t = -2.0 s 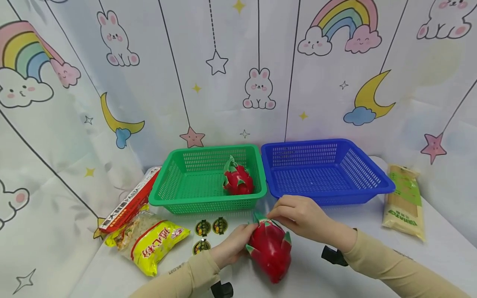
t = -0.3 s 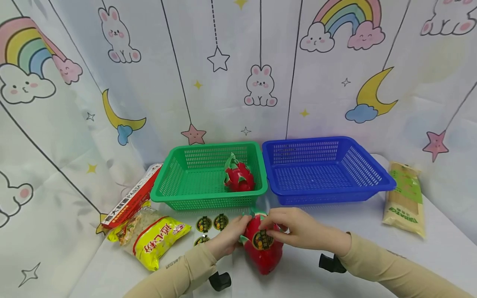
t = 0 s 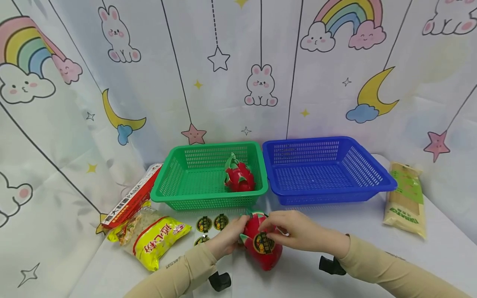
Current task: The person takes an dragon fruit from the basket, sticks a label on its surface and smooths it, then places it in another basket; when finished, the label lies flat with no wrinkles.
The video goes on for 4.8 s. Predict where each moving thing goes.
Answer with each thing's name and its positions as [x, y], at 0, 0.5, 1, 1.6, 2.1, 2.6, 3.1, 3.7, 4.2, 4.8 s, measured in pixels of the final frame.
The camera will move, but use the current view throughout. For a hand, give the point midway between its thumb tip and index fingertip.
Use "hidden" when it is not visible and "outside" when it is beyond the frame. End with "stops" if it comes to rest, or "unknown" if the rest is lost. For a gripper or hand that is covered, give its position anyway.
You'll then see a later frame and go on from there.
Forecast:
left hand: [253, 220] [254, 222] [254, 221] [253, 220] [258, 226] [259, 229] [261, 231] [258, 228] [254, 227] [259, 229]
right hand: [266, 236] [266, 232] stops

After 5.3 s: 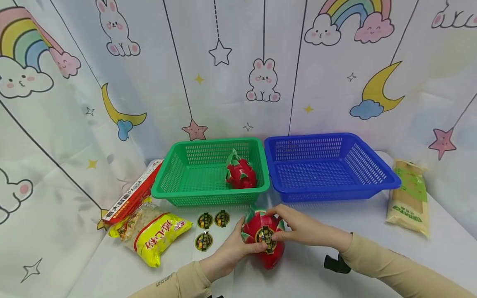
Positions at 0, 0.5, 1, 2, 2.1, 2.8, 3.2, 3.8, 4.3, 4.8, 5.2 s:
red dragon fruit with green tips: [265, 238] [264, 238] [265, 238] [266, 239] [266, 238] [265, 239] [264, 238] [266, 238] [274, 246] [279, 249] [281, 234]
round black and gold label: [267, 240] [267, 240] [267, 241] [267, 240] [267, 240] [266, 241] [265, 241] [267, 242] [278, 255] [282, 269] [283, 258]
left hand: [262, 228] [261, 229] [262, 230] [261, 229] [260, 230] [258, 230] [256, 234] [260, 233] [268, 243] [273, 248] [272, 236]
right hand: [269, 227] [265, 224] [265, 223] [266, 227] [268, 230] [273, 226] [275, 221] [270, 229] [280, 240] [285, 248] [289, 234]

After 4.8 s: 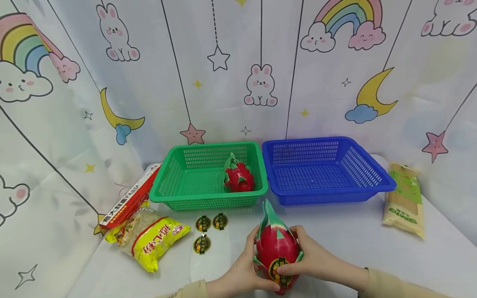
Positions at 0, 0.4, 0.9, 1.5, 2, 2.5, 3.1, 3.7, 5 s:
red dragon fruit with green tips: [277, 251] [280, 236] [288, 209] [306, 177] [309, 167] [310, 163] [310, 159] [304, 160] [295, 172]
round black and gold label: [281, 272] [282, 260] [288, 229] [304, 191] [306, 178] [307, 173] [307, 169] [300, 168] [289, 176]
left hand: [272, 251] [271, 238] [269, 236] [284, 215] [291, 215] [300, 206] [294, 198] [289, 196] [289, 194]
right hand: [284, 250] [287, 236] [296, 208] [315, 172] [319, 161] [320, 155] [319, 151] [308, 152] [290, 166]

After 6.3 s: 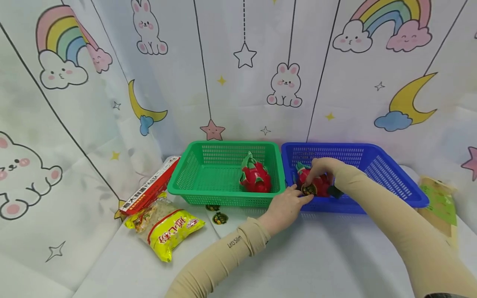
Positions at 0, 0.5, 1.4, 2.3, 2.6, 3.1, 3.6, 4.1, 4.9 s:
left hand: [309, 200] [309, 200] [309, 200] [311, 204] [310, 216] [287, 222] [262, 206] [252, 198] [245, 184]
right hand: [311, 178] [309, 176] [311, 169] [322, 185] [320, 196] [312, 215] [301, 223] [288, 223] [267, 204]

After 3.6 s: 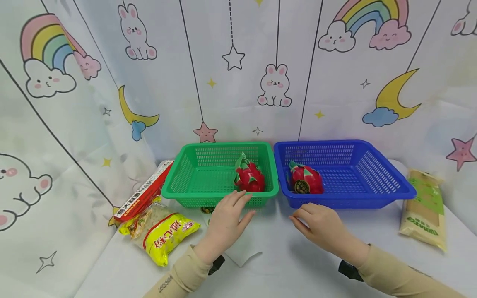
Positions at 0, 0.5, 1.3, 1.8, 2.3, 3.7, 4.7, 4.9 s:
left hand: [255, 205] [245, 198] [238, 184] [241, 179] [247, 171] [253, 162] [258, 165] [258, 165]
right hand: [293, 219] [281, 221] [261, 203] [258, 197] stops

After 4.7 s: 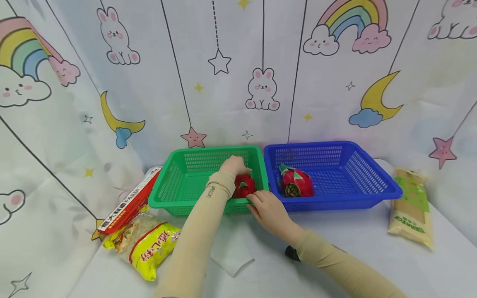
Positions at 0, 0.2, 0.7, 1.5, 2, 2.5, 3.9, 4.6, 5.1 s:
red dragon fruit with green tips: [243, 184] [243, 185] [243, 185] [240, 184] [234, 182] [228, 176] [238, 183] [251, 204] [266, 247]
left hand: [248, 169] [248, 169] [248, 170] [245, 174] [242, 173] [237, 162] [247, 165] [263, 186] [278, 221]
right hand: [248, 204] [248, 204] [248, 204] [249, 204] [248, 204] [248, 203] [256, 194] [267, 207] [278, 245]

